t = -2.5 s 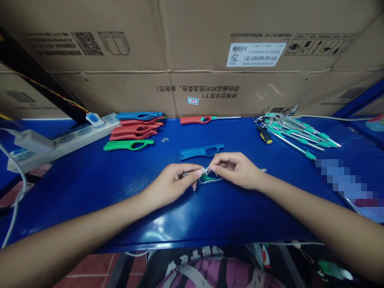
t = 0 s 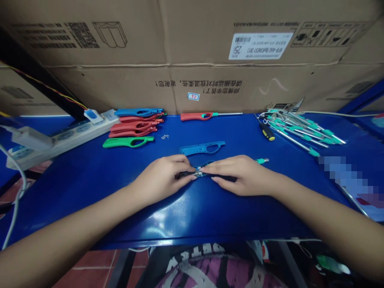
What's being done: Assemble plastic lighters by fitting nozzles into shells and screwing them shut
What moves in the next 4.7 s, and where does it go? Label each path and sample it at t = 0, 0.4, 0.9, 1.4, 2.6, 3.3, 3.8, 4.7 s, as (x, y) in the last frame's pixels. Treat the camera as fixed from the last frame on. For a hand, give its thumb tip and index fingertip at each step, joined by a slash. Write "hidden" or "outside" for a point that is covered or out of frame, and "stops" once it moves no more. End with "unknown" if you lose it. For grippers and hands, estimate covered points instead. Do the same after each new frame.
blue shell cover half: (202, 148) (202, 148) (202, 148) (202, 148) (208, 162) (207, 166) (206, 164) (206, 169)
left hand: (195, 177)/(199, 175) (195, 176)/(198, 175) (194, 176)/(197, 172) (197, 178)/(204, 169) (193, 173)/(202, 160) (195, 176)/(202, 165) (195, 174)/(202, 164) (201, 178)/(197, 167)
right hand: (217, 180)/(200, 175) (219, 184)/(200, 176) (219, 170)/(217, 171) (223, 164)/(214, 162) (216, 168)/(212, 155) (217, 173)/(213, 161) (219, 169)/(212, 162) (215, 170)/(218, 171)

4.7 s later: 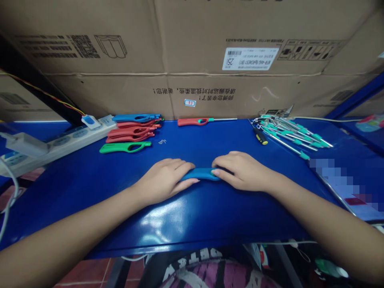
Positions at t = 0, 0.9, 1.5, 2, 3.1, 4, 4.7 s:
blue lighter body with metal nozzle: (204, 174) (202, 172) (199, 159) (200, 162) (199, 167) (204, 168) (206, 162)
blue shell cover half: (203, 173) (201, 171) (194, 160) (197, 161) (196, 167) (201, 168) (203, 162)
black and yellow screwdriver: (260, 137) (260, 137) (260, 137) (260, 137) (260, 137) (260, 137) (255, 131)
left hand: (198, 182)/(194, 172) (194, 180)/(190, 175) (186, 169)/(183, 165) (186, 166)/(188, 158) (194, 175)/(194, 172) (195, 179)/(196, 161) (189, 171)/(192, 160)
right hand: (211, 174)/(215, 175) (215, 175)/(223, 174) (235, 152)/(235, 150) (222, 166)/(219, 162) (218, 168)/(217, 165) (222, 168)/(227, 168) (238, 143)/(241, 138)

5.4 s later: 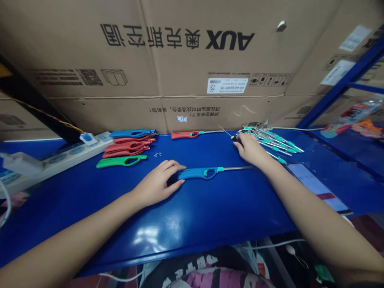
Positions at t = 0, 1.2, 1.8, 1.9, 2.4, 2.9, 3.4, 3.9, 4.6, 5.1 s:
blue lighter body with metal nozzle: (201, 173) (198, 178) (226, 175) (224, 173) (225, 171) (223, 172) (224, 171) (225, 171) (222, 173) (220, 174)
blue shell cover half: (198, 173) (196, 178) (223, 175) (222, 174) (224, 171) (221, 172) (222, 171) (223, 171) (220, 173) (218, 174)
black and yellow screwdriver: (235, 138) (189, 144) (240, 133) (239, 136) (233, 142) (231, 144) (231, 144) (234, 144) (230, 143) (226, 146)
small silver screw: hidden hidden (210, 145) (211, 155) (209, 168) (209, 169) (210, 169) (213, 175) stops
left hand: (184, 180)/(188, 170) (187, 187)/(191, 175) (213, 185)/(214, 173) (216, 184)/(215, 172) (214, 175)/(214, 164) (213, 171)/(214, 170) (212, 172)/(214, 172) (215, 178)/(215, 179) (217, 184)/(217, 169) (213, 182)/(216, 171)
right hand: (234, 144)/(234, 142) (193, 145)/(194, 144) (241, 121)/(240, 129) (241, 120)/(240, 130) (230, 131)/(231, 136) (230, 132)/(231, 139) (229, 134)/(231, 139) (227, 137)/(231, 141) (219, 153)/(226, 127) (214, 158)/(219, 133)

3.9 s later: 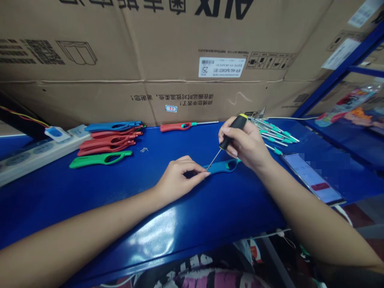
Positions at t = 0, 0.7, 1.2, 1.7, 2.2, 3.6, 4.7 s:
black and yellow screwdriver: (230, 136) (225, 135) (220, 139) (219, 136) (221, 134) (224, 133) (216, 141)
left hand: (209, 175)/(208, 176) (212, 180)/(211, 164) (207, 178)/(210, 166) (207, 179)/(210, 167) (206, 178)/(205, 169) (206, 178)/(206, 172) (206, 178)/(206, 172)
right hand: (222, 128)/(226, 132) (212, 148)/(220, 115) (207, 153)/(212, 123) (207, 149)/(212, 120) (209, 142)/(216, 118) (213, 139)/(221, 114) (206, 155)/(207, 124)

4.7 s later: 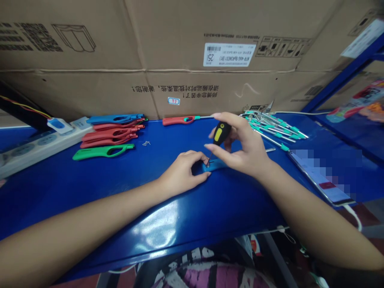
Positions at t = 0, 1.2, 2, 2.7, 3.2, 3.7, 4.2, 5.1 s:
right hand: (209, 149)/(211, 115) (218, 137)/(214, 116) (222, 136)/(214, 117) (228, 129)/(213, 111) (223, 136)/(215, 118) (229, 131)/(213, 112) (222, 138)/(215, 125) (227, 130)/(216, 107)

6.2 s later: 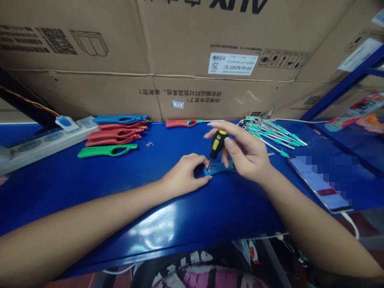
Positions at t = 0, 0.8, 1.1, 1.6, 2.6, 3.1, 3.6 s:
black and yellow screwdriver: (218, 143) (220, 147) (216, 145) (227, 147) (229, 144) (215, 143) (226, 146)
right hand: (225, 144)/(212, 126) (214, 152)/(212, 135) (219, 146)/(210, 132) (217, 149)/(211, 132) (216, 146)/(212, 132) (218, 146)/(204, 125) (216, 150)/(210, 133)

